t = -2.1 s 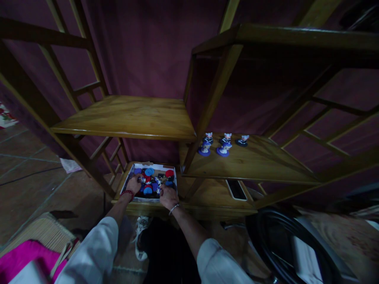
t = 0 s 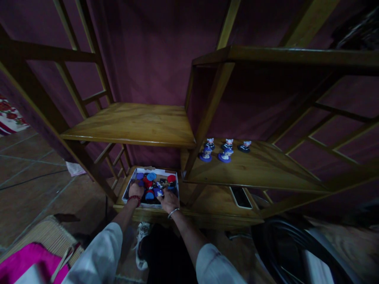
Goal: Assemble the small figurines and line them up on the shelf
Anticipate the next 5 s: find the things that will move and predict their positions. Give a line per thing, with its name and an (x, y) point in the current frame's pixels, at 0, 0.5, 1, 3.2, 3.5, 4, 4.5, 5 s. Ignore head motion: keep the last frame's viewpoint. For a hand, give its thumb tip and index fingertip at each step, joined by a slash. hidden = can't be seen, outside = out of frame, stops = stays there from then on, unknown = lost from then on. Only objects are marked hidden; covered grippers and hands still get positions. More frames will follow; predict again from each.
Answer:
purple and white figurine: (159, 192) (161, 190) (160, 191) (163, 191) (166, 197) (175, 215) (185, 225) (184, 229)
round purple figurine base: hidden hidden hidden (154, 195) (157, 202) (162, 222) (170, 231) (170, 237)
right hand: (159, 197)/(161, 193) (161, 196)/(163, 191) (161, 196)/(163, 191) (161, 194)/(161, 190) (164, 199)/(164, 197) (174, 221)/(172, 212) (184, 232)/(181, 215) (182, 238)/(180, 219)

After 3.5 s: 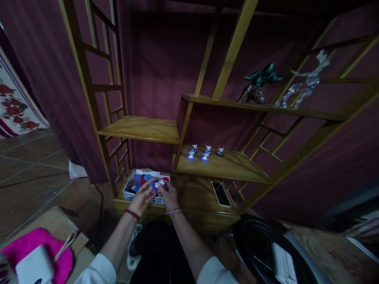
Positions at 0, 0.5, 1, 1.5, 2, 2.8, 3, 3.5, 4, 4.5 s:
purple and white figurine: (160, 183) (166, 189) (172, 189) (171, 189) (169, 188) (168, 189) (168, 189) (166, 191) (168, 192) (171, 194)
round purple figurine base: (153, 186) (157, 193) (162, 193) (162, 194) (162, 195) (161, 196) (161, 197) (161, 199) (164, 201) (168, 202)
left hand: (153, 188)/(153, 180) (157, 195)/(157, 185) (161, 194)/(161, 186) (160, 193)/(162, 190) (158, 192)/(162, 191) (158, 192)/(162, 193) (158, 192)/(162, 194) (157, 191)/(164, 194) (159, 192)/(166, 192) (163, 194)/(170, 194)
right hand: (159, 183)/(159, 184) (165, 191)/(164, 188) (171, 191)/(170, 185) (170, 192)/(169, 185) (168, 191)/(167, 184) (167, 193)/(166, 184) (168, 193)/(166, 185) (167, 196)/(164, 185) (169, 198)/(164, 187) (173, 199)/(168, 188)

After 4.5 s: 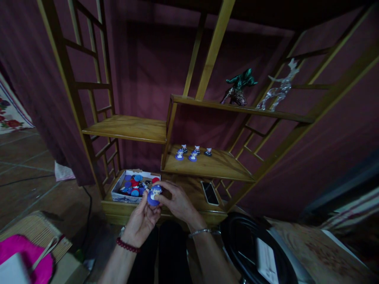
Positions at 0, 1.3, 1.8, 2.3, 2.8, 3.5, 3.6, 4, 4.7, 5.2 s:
purple and white figurine: (155, 192) (151, 221) (166, 228) (170, 213) (171, 207) (167, 202) (167, 201) (168, 201) (168, 198) (168, 197)
round purple figurine base: (153, 200) (150, 232) (164, 238) (167, 223) (168, 216) (163, 212) (164, 211) (161, 209) stops
left hand: (148, 193)/(156, 192) (145, 227)/(151, 223) (159, 232)/(164, 231) (164, 218)/(167, 217) (163, 218)/(164, 215) (164, 214)/(163, 207) (164, 213)/(164, 206) (161, 211)/(162, 207) (160, 209)/(161, 205) (161, 207)/(161, 205)
right hand: (156, 196)/(152, 186) (151, 231)/(146, 207) (166, 239)/(162, 214) (170, 222)/(166, 202) (171, 215)/(167, 199) (166, 208)/(165, 195) (166, 206)/(165, 195) (165, 206)/(163, 200) (166, 203)/(164, 193) (167, 202)/(164, 190)

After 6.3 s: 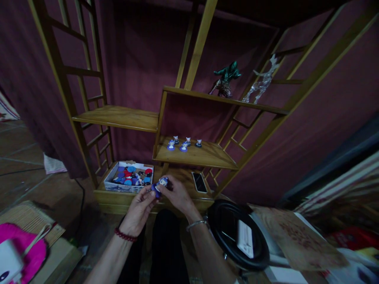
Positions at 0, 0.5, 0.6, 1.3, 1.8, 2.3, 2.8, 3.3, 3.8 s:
purple and white figurine: (162, 183) (162, 183) (162, 183) (161, 182) (158, 183) (155, 184) (157, 184) stops
left hand: (156, 193)/(155, 188) (156, 193)/(154, 186) (156, 193)/(154, 187) (154, 191)/(154, 192) (151, 190)/(155, 191) (149, 191)/(153, 192) (149, 191)/(154, 192) (150, 189)/(156, 192) (151, 188)/(158, 190)
right hand: (159, 187)/(160, 182) (158, 186)/(159, 183) (158, 187)/(159, 183) (158, 188)/(158, 179) (155, 189)/(153, 181) (153, 190)/(149, 180) (155, 190)/(151, 180) (156, 189)/(153, 178) (158, 188)/(155, 176)

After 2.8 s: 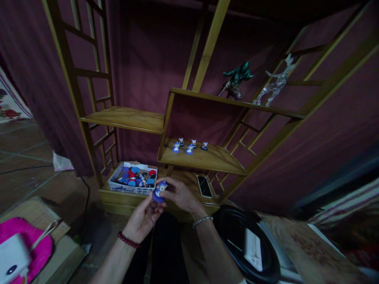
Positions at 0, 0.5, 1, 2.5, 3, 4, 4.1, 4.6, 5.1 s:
purple and white figurine: (161, 188) (161, 187) (162, 185) (163, 187) (164, 188) (167, 186) stops
left hand: (153, 194)/(158, 195) (154, 192)/(160, 195) (155, 191)/(162, 193) (157, 195)/(163, 196) (158, 195)/(165, 196) (160, 193)/(167, 196) (160, 193)/(167, 196) (160, 195)/(166, 194) (162, 194)/(168, 196)
right hand: (160, 194)/(155, 183) (160, 192)/(157, 181) (162, 192)/(160, 179) (163, 195)/(161, 182) (164, 193)/(162, 183) (166, 193)/(165, 184) stops

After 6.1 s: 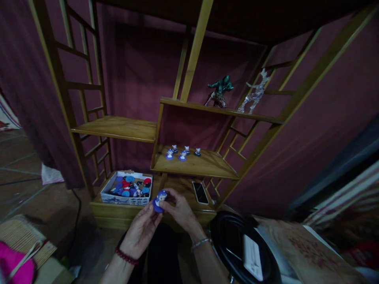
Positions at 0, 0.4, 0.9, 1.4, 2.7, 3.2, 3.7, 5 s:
purple and white figurine: (161, 196) (162, 197) (161, 198) (162, 200) (164, 209) (164, 212) (166, 213) (166, 217)
round purple figurine base: (158, 207) (159, 206) (158, 209) (159, 210) (162, 219) (163, 222) (165, 225) (165, 228)
left hand: (155, 208)/(154, 203) (156, 207)/(154, 203) (154, 210)/(154, 206) (155, 210)/(155, 206) (162, 217)/(162, 213) (164, 218)/(164, 214) (165, 221)/(165, 217) (167, 224)/(166, 222)
right hand: (159, 203)/(160, 196) (160, 203)/(161, 195) (160, 206)/(160, 197) (161, 206)/(161, 199) (163, 214)/(162, 204) (164, 217)/(161, 205) (166, 219)/(163, 207) (166, 223)/(164, 211)

